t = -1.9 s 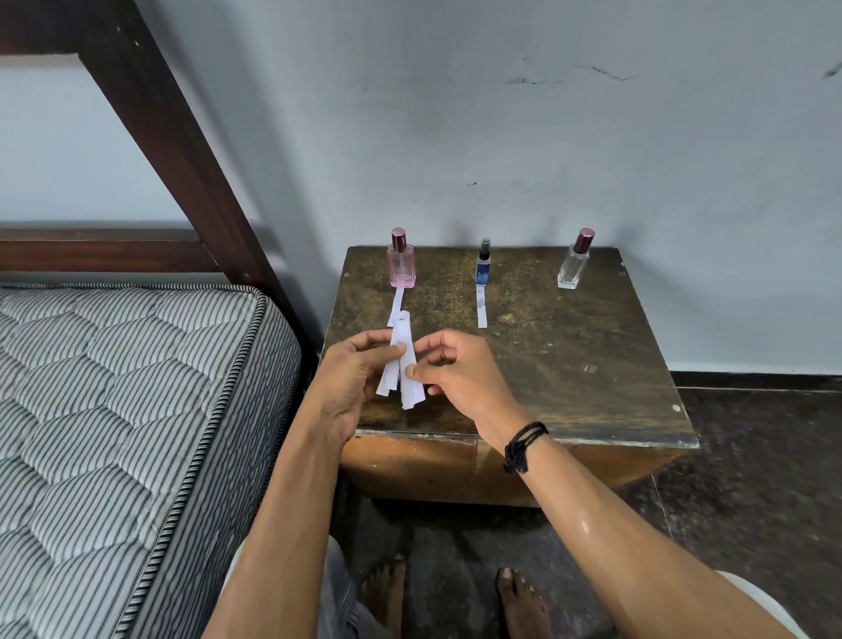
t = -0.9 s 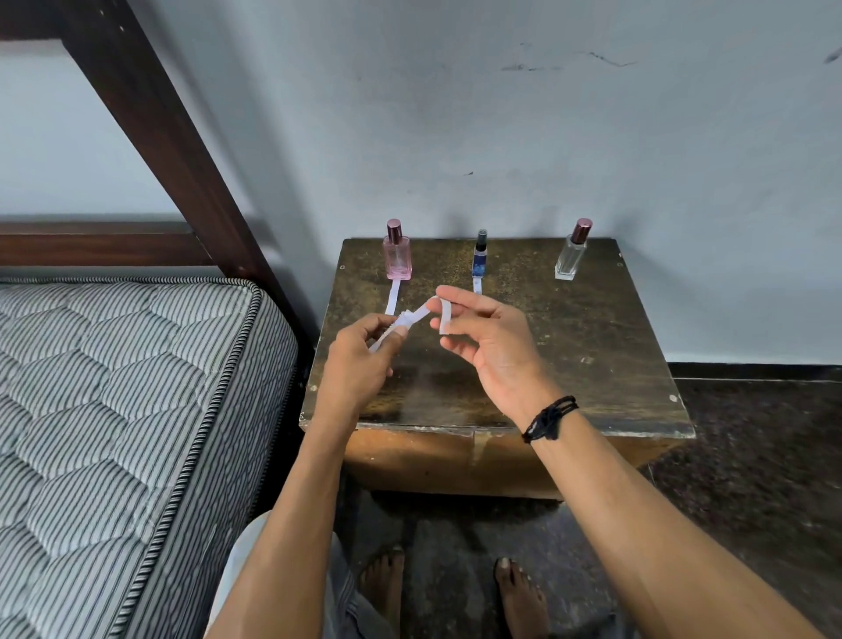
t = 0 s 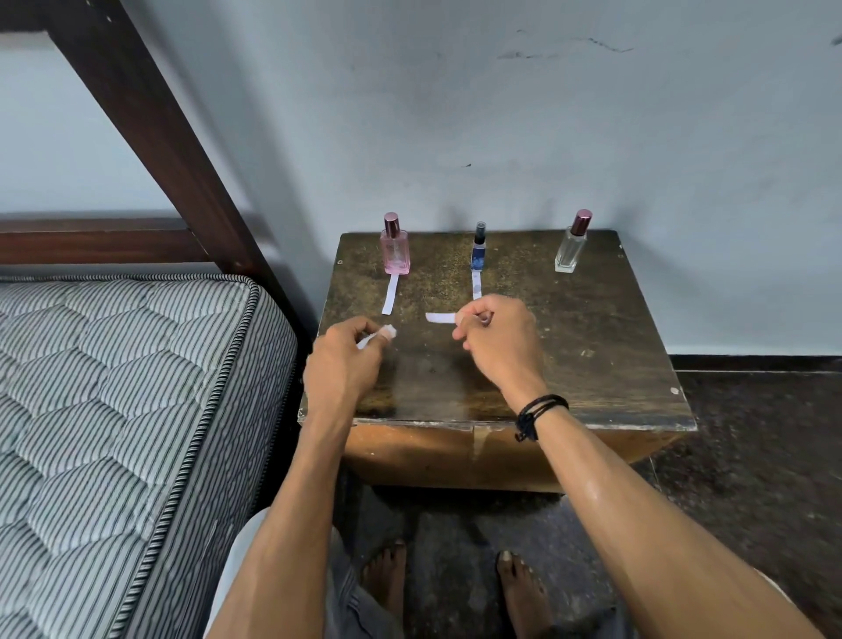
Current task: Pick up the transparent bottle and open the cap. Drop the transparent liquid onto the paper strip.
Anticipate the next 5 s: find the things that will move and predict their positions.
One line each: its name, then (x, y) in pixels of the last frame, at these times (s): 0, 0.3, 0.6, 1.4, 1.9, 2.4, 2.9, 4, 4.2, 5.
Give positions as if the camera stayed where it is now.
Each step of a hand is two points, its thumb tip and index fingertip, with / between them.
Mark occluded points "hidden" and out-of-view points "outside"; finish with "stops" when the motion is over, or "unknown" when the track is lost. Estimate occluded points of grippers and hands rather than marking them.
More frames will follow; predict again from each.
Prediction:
clear glass spray bottle: (570, 250) (570, 250) (570, 250) (570, 250) (570, 250) (570, 250) (570, 250) (496, 352) (496, 351) (536, 330)
metallic pink bottle cap: (580, 221) (580, 221) (580, 221) (580, 221) (580, 221) (580, 221) (580, 221) (474, 318) (469, 314) (441, 335)
single white paper strip: (454, 318) (469, 305) (466, 305) (497, 321) (500, 368) stops
stack of white paper strips: (378, 336) (380, 328) (380, 371) stops
left hand: (391, 322)/(385, 338) (387, 317)/(385, 333) (384, 335)/(378, 338) (432, 328)/(437, 325) (479, 358)/(483, 339) (498, 365)/(492, 341) (482, 338)/(479, 323) (469, 308)/(477, 294) (469, 312)/(472, 292) (459, 331)/(467, 336)
right hand: (466, 316)/(455, 322) (482, 303)/(476, 309) (471, 302)/(471, 302) (505, 327)/(506, 317) (497, 366)/(512, 372) (505, 363)/(518, 364) (557, 270)/(588, 254) (475, 339)/(460, 324) (475, 334)/(460, 334) (514, 316)/(510, 278)

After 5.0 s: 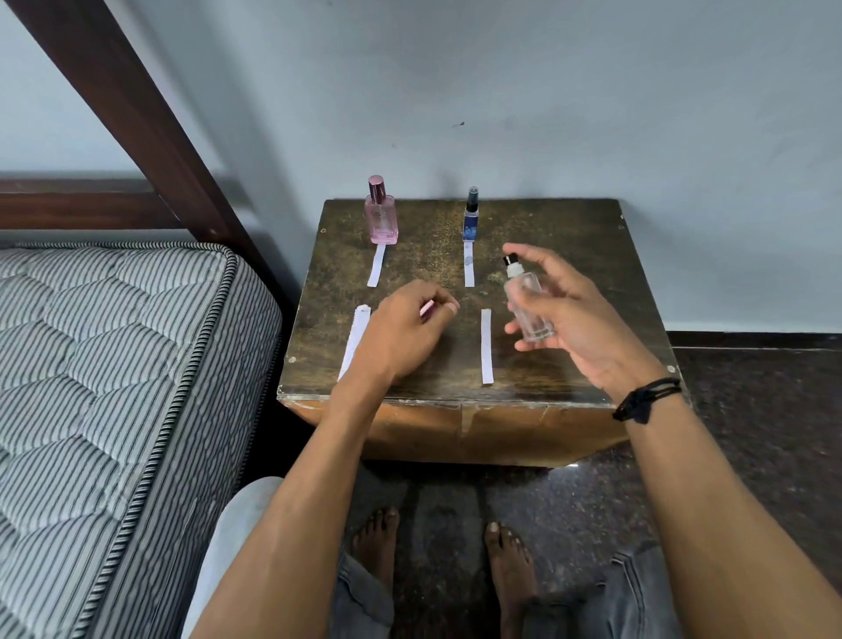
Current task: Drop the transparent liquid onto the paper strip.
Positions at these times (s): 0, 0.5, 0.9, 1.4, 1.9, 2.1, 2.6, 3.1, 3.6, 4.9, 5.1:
clear glass spray bottle: (529, 304) (540, 312) (528, 325) (516, 337) (515, 338) (514, 339) (513, 339) (520, 332) (513, 332) (527, 336) (532, 321)
metallic pink bottle cap: (428, 310) (444, 318) (455, 324) hidden hidden hidden hidden hidden (459, 328) (458, 328) (448, 313)
left hand: (447, 305)/(456, 310) (485, 339)/(484, 324) (482, 330)/(482, 311) (465, 329)/(479, 311) (465, 328)/(480, 310) (466, 327)/(480, 309) (465, 328)/(481, 311) (465, 328)/(481, 307) (465, 329)/(482, 310) (467, 329)/(483, 309) (461, 309)/(483, 298)
right hand: (505, 289)/(502, 248) (509, 315)/(507, 281) (512, 335)/(495, 306) (502, 349)/(485, 327) (500, 350)/(486, 329) (501, 351)/(488, 328) (501, 352)/(487, 329) (503, 344)/(488, 316) (501, 342)/(487, 320) (513, 355)/(493, 333) (510, 332)/(499, 295)

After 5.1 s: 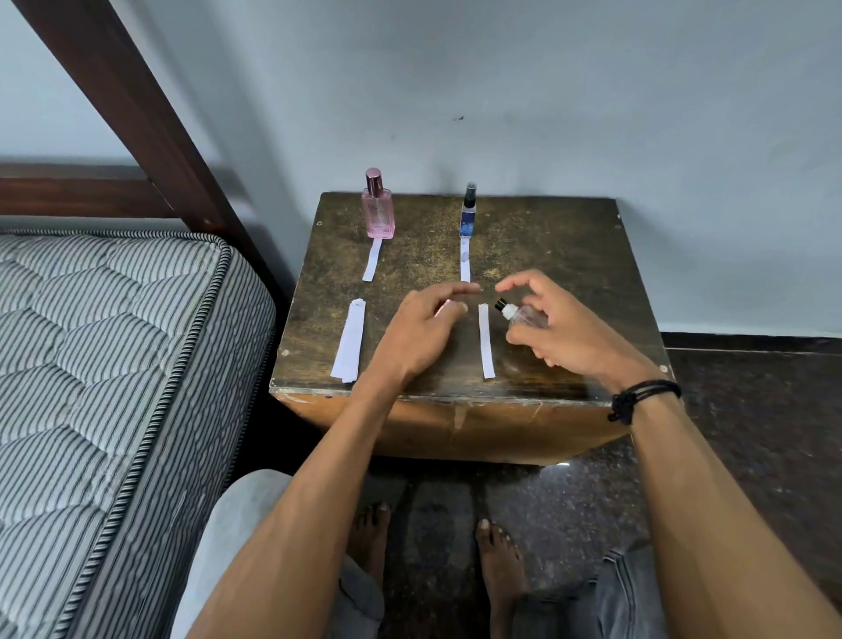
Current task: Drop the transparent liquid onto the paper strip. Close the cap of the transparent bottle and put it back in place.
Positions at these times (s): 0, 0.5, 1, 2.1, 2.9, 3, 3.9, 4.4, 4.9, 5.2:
clear glass spray bottle: (528, 318) (502, 325) (503, 326) (498, 314) (485, 311) (476, 310) (487, 292) (489, 292) (492, 292) (518, 274)
metallic pink bottle cap: (443, 308) (453, 280) (473, 292) (473, 269) (475, 271) (483, 277) (494, 263) (497, 263) (499, 266) (533, 244)
left hand: (457, 305)/(479, 294) (456, 279)/(458, 255) (479, 297)/(482, 273) (480, 303)/(477, 245) (482, 309)/(472, 238) (481, 311)/(476, 235) (478, 330)/(470, 320) (485, 336)/(476, 321) (485, 335)/(483, 319) (488, 333)/(487, 318)
right hand: (505, 329)/(496, 291) (475, 326)/(479, 300) (473, 326)/(492, 288) (472, 301)/(515, 278) (472, 305)/(498, 271) (471, 309)/(491, 268) (480, 291)/(496, 252) (487, 299)/(491, 272) (490, 304)/(495, 277) (513, 285)/(519, 267)

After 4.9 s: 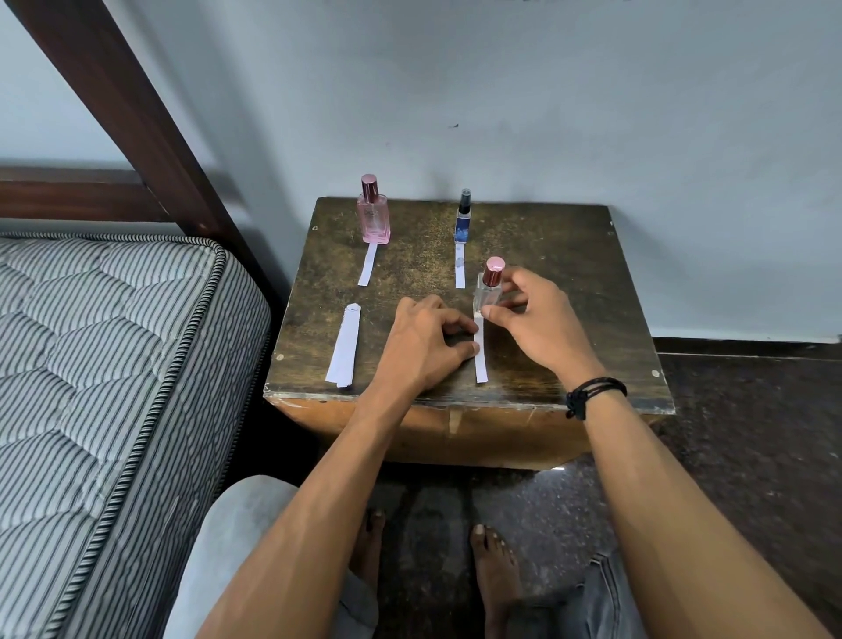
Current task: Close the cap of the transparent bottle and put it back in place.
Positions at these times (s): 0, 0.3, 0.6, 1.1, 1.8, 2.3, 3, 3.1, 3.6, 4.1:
clear glass spray bottle: (487, 298) (512, 279) (531, 276) (576, 263) (574, 228) stops
metallic pink bottle cap: (493, 271) (527, 250) (548, 247) (600, 236) (588, 202) (581, 200) stops
single white paper strip: (480, 348) (486, 343) (496, 333) (549, 297) (571, 269) stops
left hand: (479, 340)/(477, 324) (483, 338)/(481, 323) (487, 328)/(485, 315) (535, 295)/(535, 281) (557, 266)/(558, 257) (562, 259)/(560, 250) stops
right hand: (484, 309)/(490, 283) (507, 290)/(513, 273) (524, 285)/(531, 266) (566, 272)/(578, 249) (566, 242)/(572, 215) (565, 243)/(568, 220) (567, 242)/(572, 209) (567, 242)/(573, 209) (568, 245)/(570, 215) (567, 252)/(582, 211)

